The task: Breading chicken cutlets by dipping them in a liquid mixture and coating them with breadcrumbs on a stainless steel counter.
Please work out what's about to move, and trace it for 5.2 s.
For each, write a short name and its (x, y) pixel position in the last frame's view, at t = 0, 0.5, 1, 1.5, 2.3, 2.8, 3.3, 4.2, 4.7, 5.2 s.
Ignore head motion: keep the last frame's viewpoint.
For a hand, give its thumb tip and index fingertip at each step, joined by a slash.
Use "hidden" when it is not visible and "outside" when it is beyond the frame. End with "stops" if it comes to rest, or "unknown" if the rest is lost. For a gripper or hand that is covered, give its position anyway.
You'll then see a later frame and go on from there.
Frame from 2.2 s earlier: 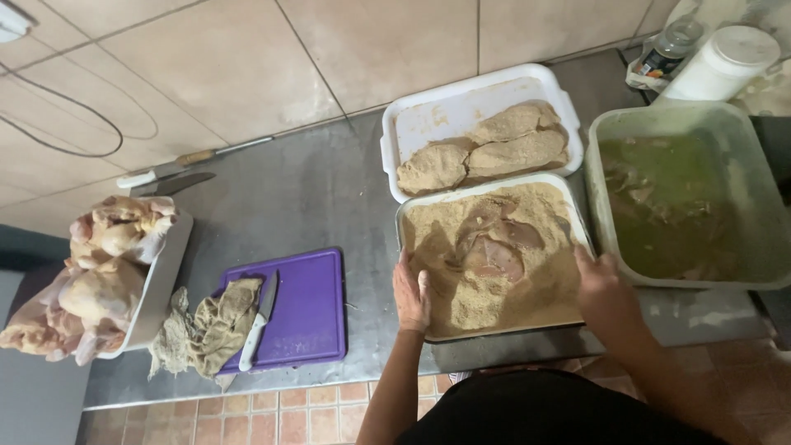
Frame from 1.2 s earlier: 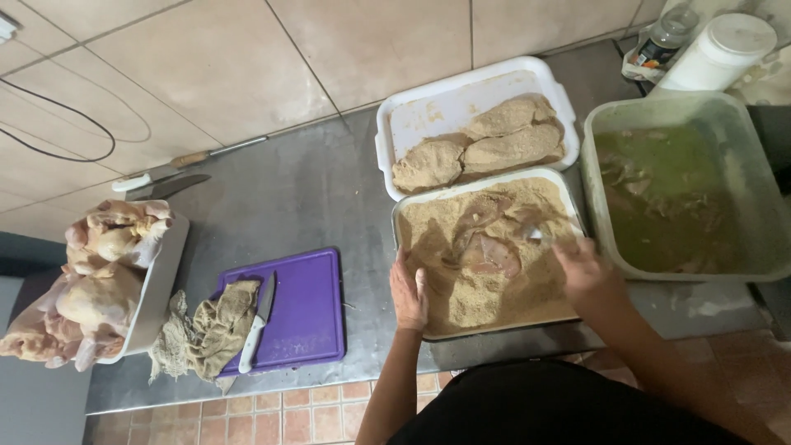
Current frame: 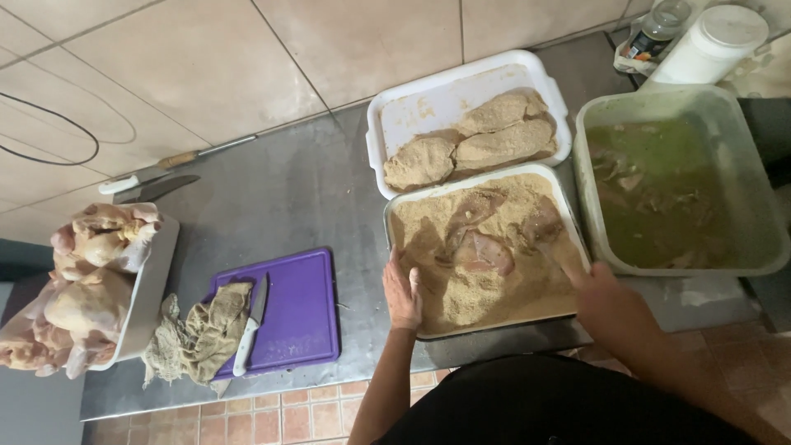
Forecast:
metal fork: (565, 263) (567, 284) (571, 266) (549, 244) (528, 273) (525, 270) (507, 274) (502, 283) (499, 288) (511, 276)
small raw chicken cutlet: (543, 224) (545, 231) (544, 231) (528, 226) stops
broad raw chicken cutlet: (484, 253) (484, 253) (484, 253) (484, 253) (484, 253) (471, 254) (473, 259) (468, 283) (472, 282) (473, 275)
left hand: (414, 271)/(394, 245) (414, 270)/(395, 245) (415, 270)/(396, 246) (416, 269)/(398, 246) (416, 269)/(395, 246) (416, 268)/(395, 246) (415, 270)/(397, 245) (390, 281)/(380, 252) (394, 277)/(384, 251) (395, 277)/(385, 250)
right hand: (592, 304)/(563, 267) (580, 327)/(572, 287) (592, 298)/(577, 268) (565, 269)/(552, 244) (532, 329)/(537, 271) (565, 282)/(543, 270) (538, 291)/(518, 278) (570, 300)/(550, 284) (513, 327)/(504, 285) (547, 308)/(520, 273)

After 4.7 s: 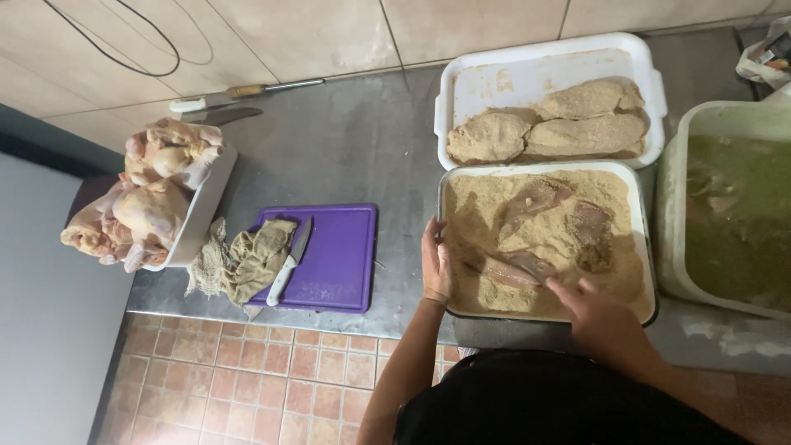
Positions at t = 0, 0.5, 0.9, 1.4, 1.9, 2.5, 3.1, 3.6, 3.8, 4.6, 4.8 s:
metal fork: (546, 281) (561, 272) (579, 292) (753, 278) stops
right hand: (554, 323)/(552, 279) (594, 312)/(571, 271) (584, 341)/(581, 285) (762, 307)/(754, 308) (620, 309)/(604, 291) (565, 291)/(549, 272) (546, 241)/(529, 229) (470, 208)/(453, 192) (452, 216)/(459, 219) (543, 313)/(524, 310) (538, 314)/(507, 293)

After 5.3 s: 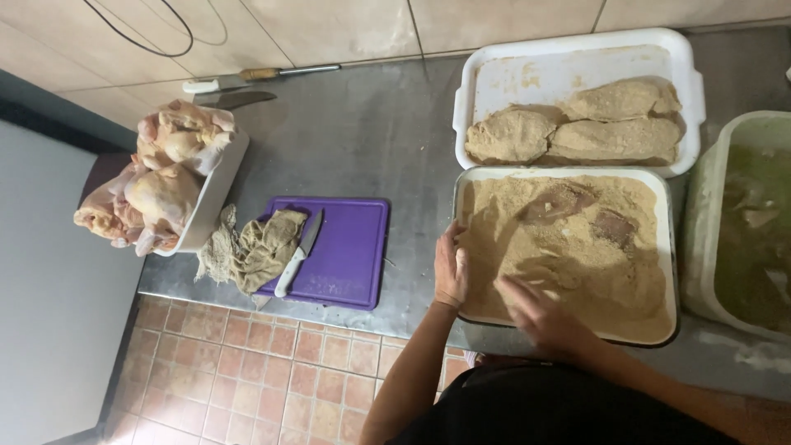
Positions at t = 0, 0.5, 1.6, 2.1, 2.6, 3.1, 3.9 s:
broad raw chicken cutlet: hidden hidden (530, 265) (547, 277) (544, 271) (544, 269) (531, 261)
left hand: (461, 251)/(459, 223) (537, 273)/(543, 256) (522, 264)/(530, 255) (571, 279)/(593, 249) (581, 289)/(604, 250) (538, 255)/(529, 216) (470, 276)/(450, 237)
right hand: (517, 319)/(501, 283) (569, 308)/(554, 299) (544, 279)/(536, 268) (604, 310)/(585, 298) (602, 306)/(584, 297) (564, 284)/(573, 264) (546, 286)/(544, 289)

